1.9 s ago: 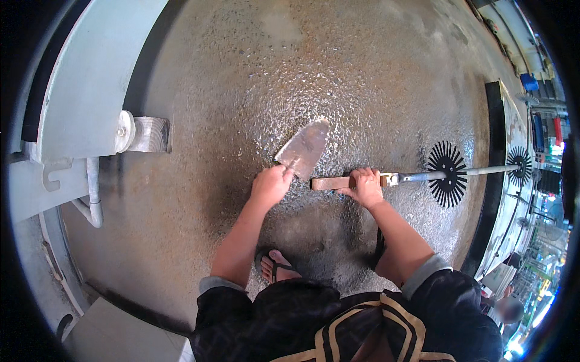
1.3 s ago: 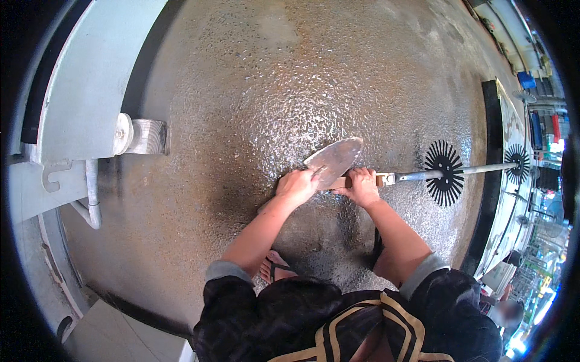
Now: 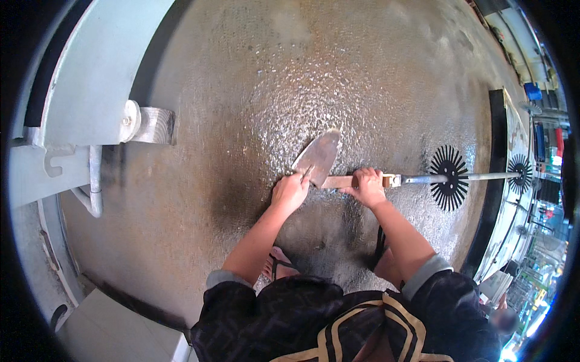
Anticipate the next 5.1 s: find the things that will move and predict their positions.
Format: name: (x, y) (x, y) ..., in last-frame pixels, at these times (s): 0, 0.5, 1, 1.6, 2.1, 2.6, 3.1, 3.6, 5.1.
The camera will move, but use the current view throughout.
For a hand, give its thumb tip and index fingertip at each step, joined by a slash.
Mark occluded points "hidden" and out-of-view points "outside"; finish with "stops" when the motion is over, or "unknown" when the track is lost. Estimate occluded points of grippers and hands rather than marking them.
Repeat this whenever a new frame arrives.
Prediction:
left hand: (308, 176)/(302, 179) (312, 181)/(307, 185) (313, 185)/(308, 190) (318, 177)/(312, 178) (317, 176)/(310, 179) (315, 175)/(309, 177) (315, 175)/(308, 176) (314, 175)/(307, 176) (307, 184)/(301, 184)

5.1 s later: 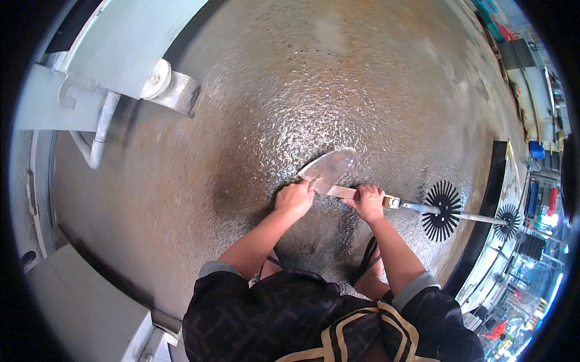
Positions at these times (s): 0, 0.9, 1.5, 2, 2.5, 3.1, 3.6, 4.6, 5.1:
metal trowel with wooden handle: (323, 174) (324, 164) (326, 163) (328, 164) (328, 165) (302, 153) (329, 160) (334, 157) (340, 158)
long metal shaft with black spiked discs: (420, 207) (423, 209) (424, 210) (426, 209) (429, 210) stops
left hand: (311, 187)/(305, 186) (319, 184)/(317, 188) (322, 188)/(322, 192) (323, 186)/(325, 191) (326, 185)/(328, 196) (309, 175)/(310, 188) (330, 180)/(329, 194) (339, 176)/(338, 194) (343, 179)/(342, 199)
right hand: (343, 203)/(358, 194) (330, 203)/(348, 195) (328, 201)/(348, 195) (330, 198)/(351, 192) (333, 199)/(355, 192) (340, 197)/(363, 192) (341, 197)/(364, 192) (353, 203)/(373, 192) (362, 197)/(378, 186)

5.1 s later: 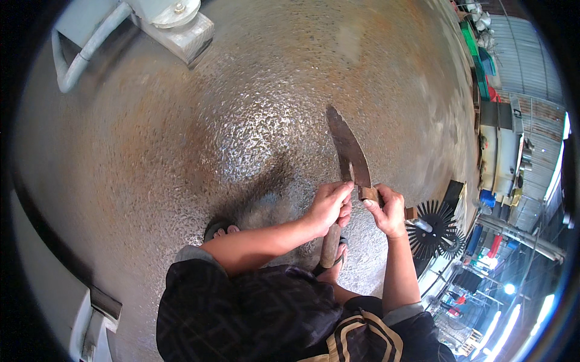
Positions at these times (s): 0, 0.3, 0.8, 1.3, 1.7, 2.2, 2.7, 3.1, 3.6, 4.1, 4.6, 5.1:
metal trowel with wooden handle: (352, 160) (352, 165) (344, 151) (335, 153) (344, 156) (352, 164) (345, 164) (346, 164) (352, 160) (350, 164) (346, 170) (352, 166)
long metal shaft with black spiked discs: (422, 224) (424, 223) (413, 220) (409, 215) (413, 217) (416, 221) stops
left hand: (350, 181)/(344, 200) (351, 186)/(346, 204) (344, 172)/(341, 190) (337, 175)/(334, 193) (339, 179)/(336, 193) (346, 184)/(342, 198) (341, 185)/(336, 200) (341, 188)/(337, 201) (341, 187)/(337, 200) (342, 188)/(338, 202) stops
right hand: (361, 202)/(372, 195) (364, 197)/(376, 192) (350, 196)/(363, 189) (357, 184)/(356, 190) (357, 178)/(353, 198) (359, 185)/(353, 205) (358, 180)/(352, 204) (359, 176)/(358, 203) (360, 179)/(356, 204) (359, 179)/(355, 204) (358, 181)/(355, 203) (359, 184)/(356, 202)

